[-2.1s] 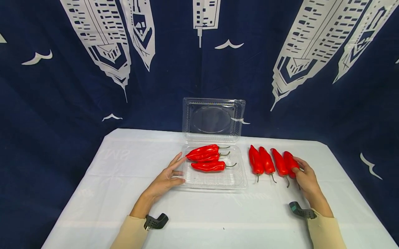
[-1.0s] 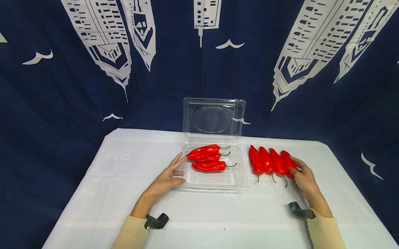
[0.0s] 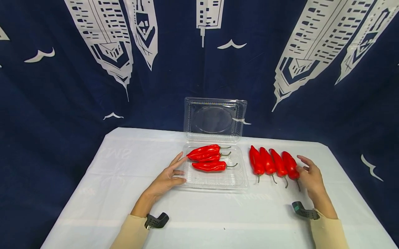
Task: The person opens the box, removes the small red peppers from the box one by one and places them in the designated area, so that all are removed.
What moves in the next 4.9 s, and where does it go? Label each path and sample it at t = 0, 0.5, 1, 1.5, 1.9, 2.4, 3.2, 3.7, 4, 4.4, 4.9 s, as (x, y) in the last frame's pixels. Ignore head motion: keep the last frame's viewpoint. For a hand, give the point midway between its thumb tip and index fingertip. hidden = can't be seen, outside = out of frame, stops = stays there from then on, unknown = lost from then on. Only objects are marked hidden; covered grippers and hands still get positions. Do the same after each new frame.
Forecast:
right hand: (303, 162) (299, 155) (281, 152) (257, 148) (238, 149) (223, 147) (212, 149) (211, 151) (212, 152) (212, 153) (212, 155)

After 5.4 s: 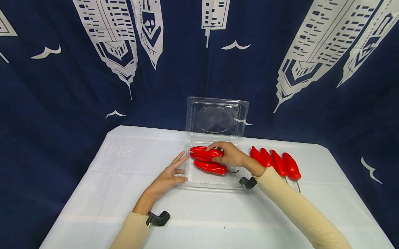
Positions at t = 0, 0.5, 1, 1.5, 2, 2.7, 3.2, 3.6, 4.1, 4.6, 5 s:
small red pepper: (208, 152) (214, 147) (227, 144) (243, 147) (259, 159) (267, 185) (266, 200) (267, 205) (271, 205) (269, 202) (268, 200)
right hand: (214, 156) (220, 149) (232, 146) (246, 147) (262, 159) (269, 181) (268, 197) (270, 201) (274, 201) (272, 199) (271, 199)

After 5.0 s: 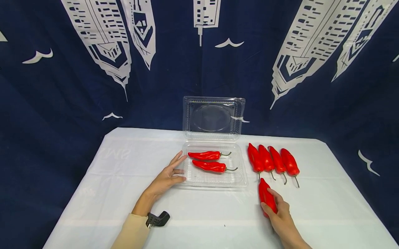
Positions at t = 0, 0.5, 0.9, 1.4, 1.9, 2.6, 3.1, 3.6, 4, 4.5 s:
right hand: (269, 196) (269, 196) (269, 195) (269, 196) (270, 196) (269, 191) (263, 185) (255, 179) (251, 176) (243, 172)

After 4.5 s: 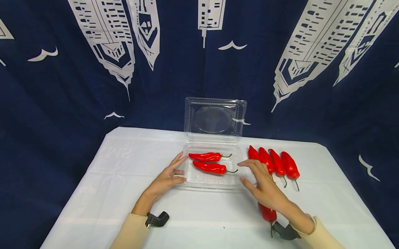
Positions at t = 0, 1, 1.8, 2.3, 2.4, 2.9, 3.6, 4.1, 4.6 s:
right hand: (244, 173) (229, 166) (221, 165) (220, 167) (220, 167) (219, 168) (218, 168) (216, 169) (215, 171)

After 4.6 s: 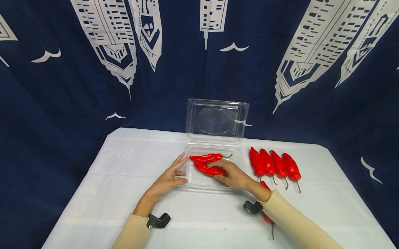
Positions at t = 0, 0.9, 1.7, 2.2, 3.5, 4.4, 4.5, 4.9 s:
small red pepper: (211, 169) (210, 170) (210, 169) (212, 166) (235, 163) (263, 173) (264, 174) (269, 182)
right hand: (216, 172) (215, 174) (216, 173) (217, 169) (241, 167) (263, 175) (264, 175) (270, 179)

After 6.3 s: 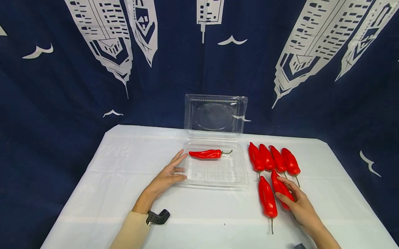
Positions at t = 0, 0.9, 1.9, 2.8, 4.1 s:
right hand: (280, 184) (279, 189) (279, 187) (281, 188) (277, 176)

